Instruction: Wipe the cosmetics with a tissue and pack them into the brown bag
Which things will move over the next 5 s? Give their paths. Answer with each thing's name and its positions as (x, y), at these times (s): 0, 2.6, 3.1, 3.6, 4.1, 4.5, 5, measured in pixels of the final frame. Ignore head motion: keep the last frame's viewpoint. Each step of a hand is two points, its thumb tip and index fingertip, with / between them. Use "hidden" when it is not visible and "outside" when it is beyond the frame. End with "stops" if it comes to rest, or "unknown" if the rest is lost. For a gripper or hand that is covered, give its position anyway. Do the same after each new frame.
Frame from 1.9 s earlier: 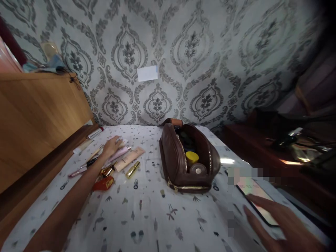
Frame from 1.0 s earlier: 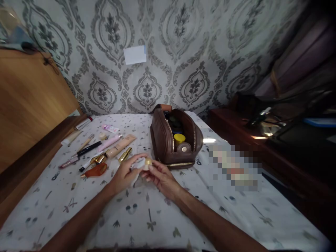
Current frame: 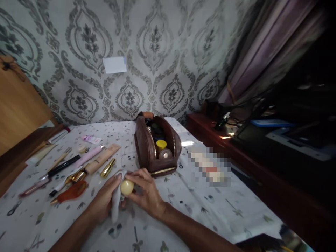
white tissue: (116, 200) (118, 197) (116, 195) (115, 196) (95, 149) (99, 150) (98, 149)
small jar with cream lid: (127, 187) (157, 120) stops
left hand: (124, 174)/(127, 176) (126, 172)/(129, 178) (122, 170)/(128, 177) (120, 171)/(126, 177) (95, 155)/(98, 149) stops
right hand: (124, 192)/(123, 176) (148, 121)/(145, 119) unknown

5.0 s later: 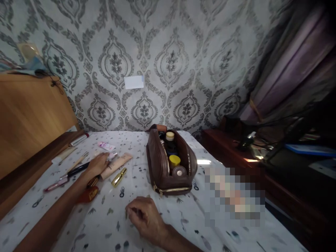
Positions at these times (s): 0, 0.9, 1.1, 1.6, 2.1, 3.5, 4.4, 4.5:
white tissue: (111, 156) (69, 181) (72, 187) (75, 184) hidden (102, 193) (117, 193) (118, 193)
cream tube with white cap: (64, 155) (64, 155) (64, 155) (64, 155) (64, 155) (125, 187) (132, 187) (132, 189)
left hand: (107, 160)/(110, 156) (77, 177)/(79, 178) (76, 187)/(78, 184) (76, 187)/(78, 186) (62, 161)/(57, 160) (105, 197)/(111, 187) (120, 188)/(120, 192) (121, 189)/(122, 191)
right hand: (129, 210)/(126, 217) (127, 205)/(126, 215) (127, 206)/(126, 215) (128, 206)/(126, 214) (128, 205)/(127, 215) (136, 188)/(131, 193) (140, 186)/(137, 194) (140, 185)/(137, 193)

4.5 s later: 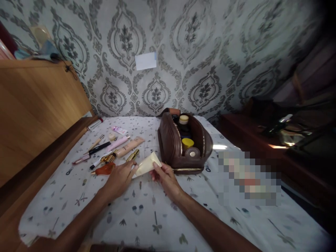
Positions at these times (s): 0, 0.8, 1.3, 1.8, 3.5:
white tissue: (133, 168) (139, 179) (144, 176) (137, 183) (143, 171)
cream tube with white cap: (146, 166) (147, 167) (149, 167) (145, 170) (149, 175)
left hand: (136, 165)/(137, 167) (144, 161)/(145, 157) (150, 153)/(149, 154) (143, 155)/(147, 161) (150, 168)/(147, 151)
right hand: (154, 162)/(151, 169) (150, 173)/(145, 167) (150, 175)/(147, 170) (152, 173)/(147, 165) (160, 162)/(150, 169)

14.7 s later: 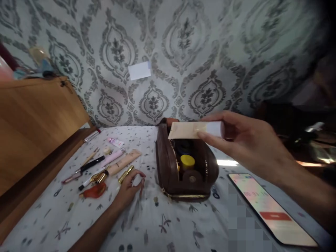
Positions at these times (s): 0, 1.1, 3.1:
white tissue: (138, 181) (112, 156) (109, 167)
cream tube with white cap: hidden (208, 133) (178, 140)
left hand: (144, 179)/(144, 178) (116, 155)/(118, 154) (115, 157)/(115, 157)

